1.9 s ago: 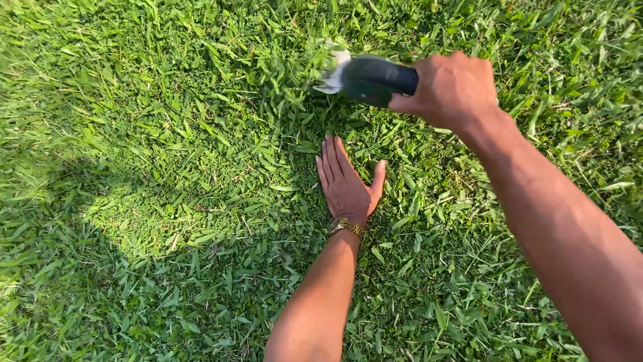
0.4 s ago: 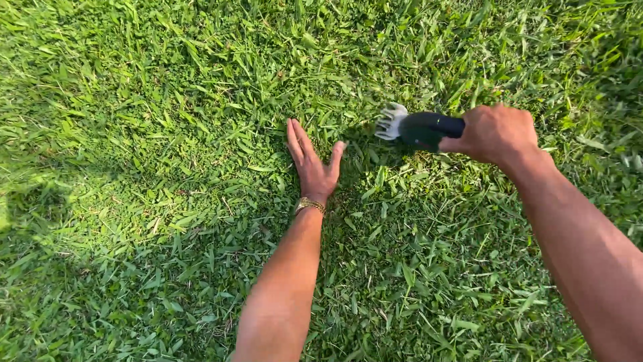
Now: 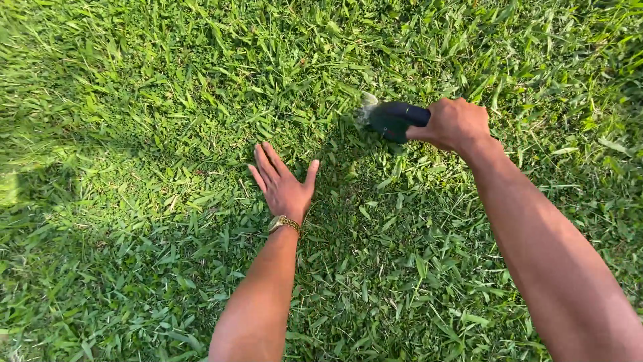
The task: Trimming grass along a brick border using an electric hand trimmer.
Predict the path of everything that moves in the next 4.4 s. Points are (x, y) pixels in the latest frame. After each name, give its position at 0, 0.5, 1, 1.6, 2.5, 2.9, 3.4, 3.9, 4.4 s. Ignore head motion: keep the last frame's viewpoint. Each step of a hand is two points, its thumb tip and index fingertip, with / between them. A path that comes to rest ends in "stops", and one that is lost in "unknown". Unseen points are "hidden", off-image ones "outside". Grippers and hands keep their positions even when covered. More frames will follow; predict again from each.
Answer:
dark green electric hand trimmer: (390, 120) (300, 109) (425, 158) (330, 140) (605, 239) (600, 278) (609, 277) outside outside
left hand: (318, 159)/(264, 140) (310, 161)/(258, 146) (306, 159)/(260, 148) (312, 158)/(269, 151) (436, 196)/(406, 163) (596, 185)/(580, 136) (547, 212)/(513, 217) outside outside
right hand: (408, 135)/(433, 128) (321, 127)/(348, 115) (436, 178)/(464, 168) (340, 156)/(366, 145) (613, 261)/outside (618, 302)/(626, 301) (633, 300)/(625, 298) outside unknown

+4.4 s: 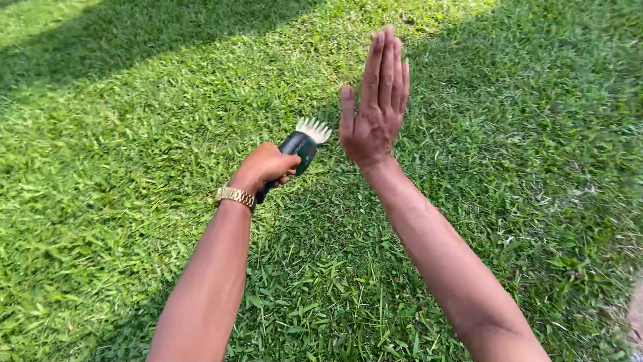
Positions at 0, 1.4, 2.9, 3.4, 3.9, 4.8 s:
dark green electric hand trimmer: (296, 151) (295, 134) (583, 187) outside (633, 352) (556, 298)
left hand: (297, 162)/(290, 171) (313, 156)/(290, 141) (451, 185)/(451, 176) (572, 272)/(576, 244) (538, 251)/(534, 250) (566, 347)/(532, 328)
right hand: (351, 82)/(383, 44) (307, 136)/(298, 153) (591, 209)/(596, 219) outside outside (583, 328)/(593, 317)

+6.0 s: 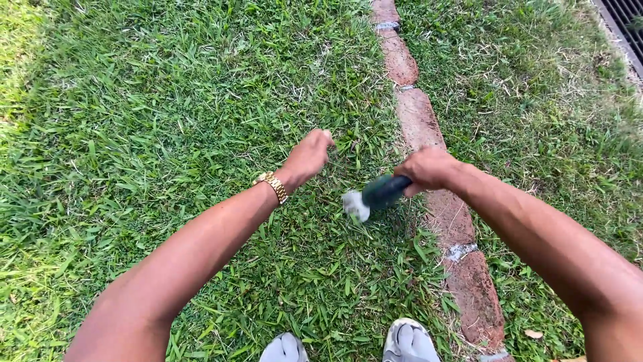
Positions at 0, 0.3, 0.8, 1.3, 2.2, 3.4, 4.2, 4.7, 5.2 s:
dark green electric hand trimmer: (381, 192) (391, 149) (352, 152) (382, 138) (317, 156) (276, 180) (312, 175) (276, 189) (236, 189)
left hand: (328, 135)/(323, 148) (295, 138)/(277, 134) (290, 190)/(283, 175) (291, 180)/(291, 159) (247, 175)/(247, 177) (215, 171)/(211, 170) (218, 184)/(210, 183) (203, 186)/(200, 181) (181, 154)/(176, 141)
right hand: (411, 195)/(405, 181) (405, 160)/(422, 150) (370, 161)/(382, 150) (391, 150)/(409, 141) (333, 165)/(345, 151) (293, 186)/(297, 171) (330, 180)/(337, 166) (292, 192)/(300, 180) (254, 198)/(264, 179)

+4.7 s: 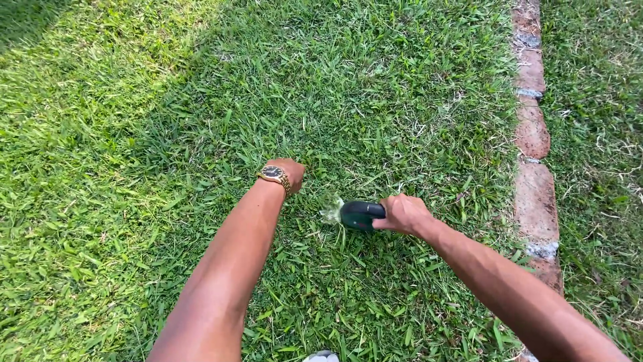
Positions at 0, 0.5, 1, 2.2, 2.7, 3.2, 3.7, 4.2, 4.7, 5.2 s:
dark green electric hand trimmer: (358, 214) (322, 201) (495, 168) (519, 140) (483, 154) (425, 145) (396, 138) (371, 135) (312, 140) (436, 152)
left hand: (292, 185)/(291, 179) (287, 150)/(287, 136) (340, 166)/(340, 154) (405, 186)/(378, 150) (383, 157)/(377, 137) (323, 144)/(316, 131) (290, 148)/(289, 136) (280, 150)/(280, 141) (282, 125)/(278, 115) (285, 169)/(282, 169)
right hand: (373, 225)/(384, 215) (337, 217)/(352, 202) (501, 184)/(522, 176) (524, 159)/(538, 155) (494, 168)/(512, 168) (438, 155)/(455, 149) (406, 146)/(423, 143) (381, 142)/(396, 136) (329, 149)/(338, 135) (454, 163)/(467, 151)

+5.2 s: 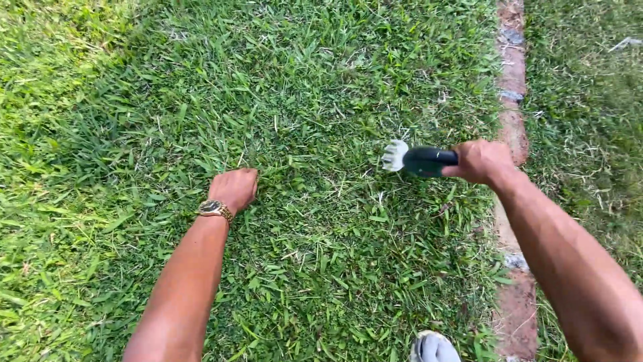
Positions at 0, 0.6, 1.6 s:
dark green electric hand trimmer: (423, 161) (373, 169) (305, 176)
left hand: (255, 179)/(252, 178) (254, 166)/(243, 163) (224, 178)/(221, 168)
right hand: (442, 175)/(455, 161) (392, 178)/(402, 166) (323, 183)/(333, 167)

